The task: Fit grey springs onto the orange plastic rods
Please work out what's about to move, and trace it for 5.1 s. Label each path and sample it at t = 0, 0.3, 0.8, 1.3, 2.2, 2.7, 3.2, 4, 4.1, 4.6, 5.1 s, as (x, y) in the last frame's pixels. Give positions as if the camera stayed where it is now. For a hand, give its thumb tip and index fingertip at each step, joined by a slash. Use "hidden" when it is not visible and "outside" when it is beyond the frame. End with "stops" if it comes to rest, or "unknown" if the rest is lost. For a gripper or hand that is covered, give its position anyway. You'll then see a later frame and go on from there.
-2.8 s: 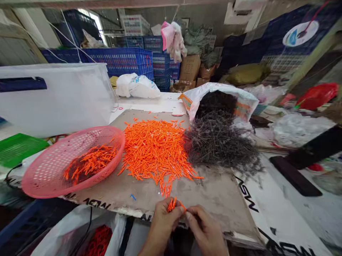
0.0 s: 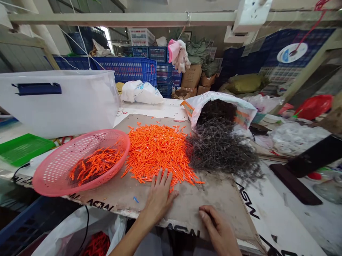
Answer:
loose cluster of orange plastic rods: (175, 178) (183, 180) (186, 186) (187, 188) (185, 186) (189, 187) (186, 189) stops
clump of grey springs: (222, 161) (222, 161) (222, 161) (223, 160) (221, 179) (226, 191) (220, 193) (218, 185) (218, 186) (215, 185) (214, 184)
left hand: (178, 192)/(174, 175) (191, 203)/(191, 183) (200, 217)/(200, 193) (199, 219)/(199, 197) (198, 215)/(198, 196) (187, 213)/(194, 205) (179, 200)/(182, 194) (209, 226)/(211, 200) (210, 227)/(211, 201) (230, 241)/(226, 214) (232, 246)/(231, 220)
right hand: (202, 212)/(199, 213) (205, 187)/(201, 184) (212, 204)/(208, 202) (211, 166)/(214, 153) (224, 198)/(218, 188) (236, 209)/(235, 199) (218, 202)/(217, 192) (215, 202)/(208, 202) (217, 198)/(212, 193) (214, 163)/(212, 161) (213, 186)/(206, 182)

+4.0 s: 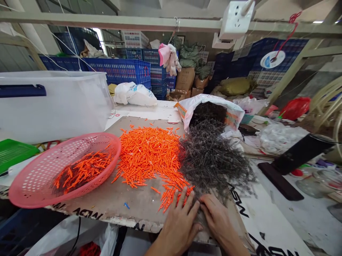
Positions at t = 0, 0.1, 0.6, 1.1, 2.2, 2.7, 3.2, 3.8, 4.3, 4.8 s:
clump of grey springs: (208, 187) (208, 188) (206, 187) (205, 186) (211, 197) stops
left hand: (201, 229)/(202, 203) (201, 230)/(202, 203) (220, 243)/(217, 216) (222, 248)/(222, 221) (170, 212)/(175, 211) (173, 213)/(175, 211) (169, 208)/(170, 215) (186, 228)/(186, 225) (183, 216)/(181, 225) (183, 218)/(181, 226)
right hand: (206, 204)/(200, 204) (208, 200)/(204, 195) (205, 165)/(203, 162) (204, 188)/(198, 184) (194, 230)/(194, 227) (196, 220)/(194, 219) (191, 227)/(183, 220) (188, 222)/(183, 215) (189, 225)/(183, 223) (186, 228)/(182, 227)

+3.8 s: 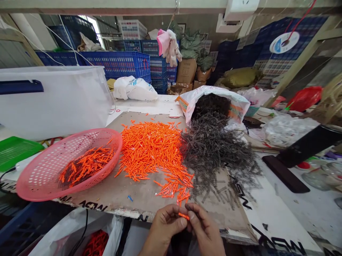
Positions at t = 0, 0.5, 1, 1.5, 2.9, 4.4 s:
left hand: (188, 219)/(188, 216) (184, 208)/(182, 217) (184, 210)/(182, 217) (184, 211)/(183, 218) (173, 204)/(175, 208) (186, 208)/(186, 207)
right hand: (190, 213)/(185, 207) (190, 217)/(184, 215) (188, 219)/(183, 218) (188, 219)/(183, 218) (203, 206)/(201, 207) (190, 218)/(185, 213)

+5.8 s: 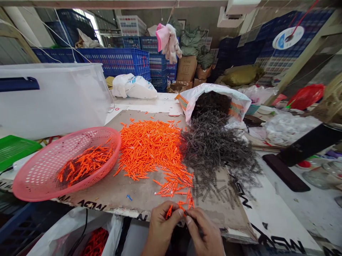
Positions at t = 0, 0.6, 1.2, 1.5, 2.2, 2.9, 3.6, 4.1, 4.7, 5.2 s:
small bunch of orange plastic rods: (170, 211) (170, 208) (170, 210) (170, 209) (167, 204) (167, 193) (165, 194) (159, 194) (160, 198) (171, 208)
left hand: (183, 210)/(182, 219) (180, 206)/(178, 215) (182, 209)/(179, 217) (181, 211)/(179, 219) (169, 202)/(169, 204) (167, 196)/(170, 190) (167, 194)/(167, 197) (164, 192)/(165, 195) (172, 195)/(170, 201) (184, 206)/(180, 213)
right hand: (188, 218)/(182, 217) (186, 218)/(181, 216) (186, 213)/(184, 229) (184, 220)/(179, 225) (204, 205)/(200, 199) (204, 205)/(199, 205) (201, 208)/(197, 208) (200, 211)/(194, 208) (198, 213)/(194, 207) (184, 221)/(177, 218)

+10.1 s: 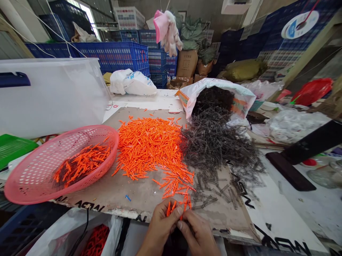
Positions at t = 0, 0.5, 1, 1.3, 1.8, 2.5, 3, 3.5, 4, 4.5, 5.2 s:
right hand: (179, 221)/(177, 228) (179, 221)/(178, 227) (180, 220)/(177, 226) (180, 220)/(178, 226) (180, 221)/(178, 226) (180, 221)/(178, 225) (180, 221)/(178, 226) (179, 220)/(179, 227) (181, 216)/(181, 223) (182, 214)/(180, 223) (185, 215)/(180, 216)

